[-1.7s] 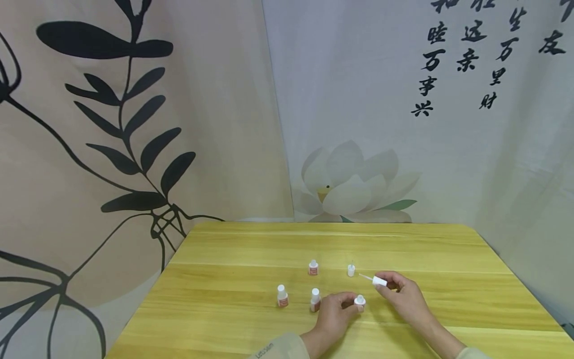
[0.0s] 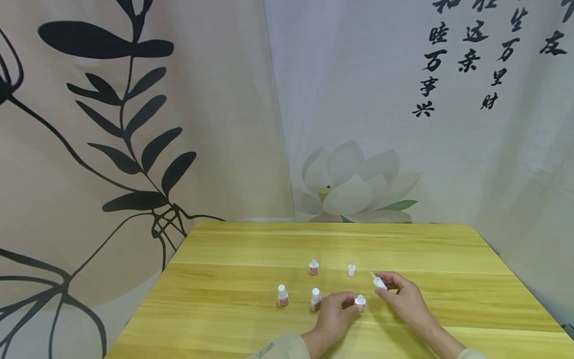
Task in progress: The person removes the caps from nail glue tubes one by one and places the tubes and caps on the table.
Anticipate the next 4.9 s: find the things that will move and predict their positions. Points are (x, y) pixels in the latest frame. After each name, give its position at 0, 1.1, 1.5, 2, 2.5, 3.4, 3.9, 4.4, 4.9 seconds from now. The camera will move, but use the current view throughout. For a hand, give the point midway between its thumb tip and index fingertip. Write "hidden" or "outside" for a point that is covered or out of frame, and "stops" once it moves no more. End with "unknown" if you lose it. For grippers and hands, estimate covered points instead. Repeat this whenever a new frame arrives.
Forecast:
white brush cap: (379, 284) (380, 285) (381, 285) (384, 294) (385, 302) (384, 307) stops
left hand: (358, 305) (358, 305) (358, 305) (358, 305) (358, 306) (358, 305) (355, 303) (351, 287) (314, 267)
right hand: (369, 281) (370, 282) (371, 283) (374, 296) (376, 305) (374, 307) (379, 302) (381, 271) (334, 286)

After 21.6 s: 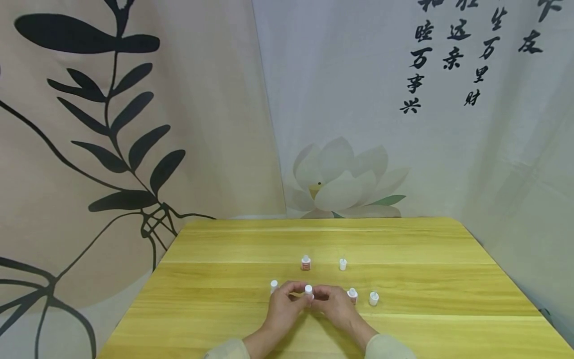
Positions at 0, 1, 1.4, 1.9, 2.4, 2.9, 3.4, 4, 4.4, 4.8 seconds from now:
white brush cap: (309, 290) (309, 290) (309, 289) (309, 287) (308, 285) (307, 283) (306, 280) stops
left hand: (306, 291) (306, 291) (306, 292) (306, 289) (305, 286) (304, 284) (305, 281) stops

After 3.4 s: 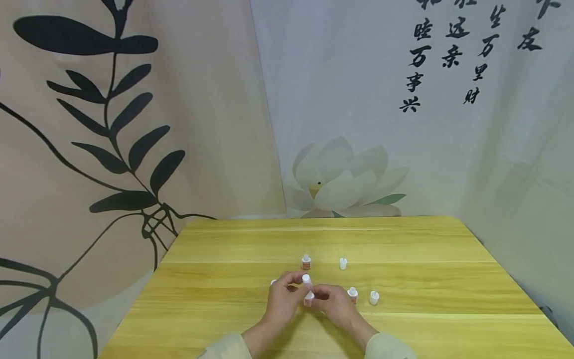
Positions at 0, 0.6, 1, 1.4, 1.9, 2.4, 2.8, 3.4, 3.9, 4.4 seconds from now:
white brush cap: (307, 279) (306, 277) (305, 276) (305, 277) (305, 274) (303, 270) stops
left hand: (305, 280) (303, 278) (302, 277) (304, 278) (304, 276) (302, 270) stops

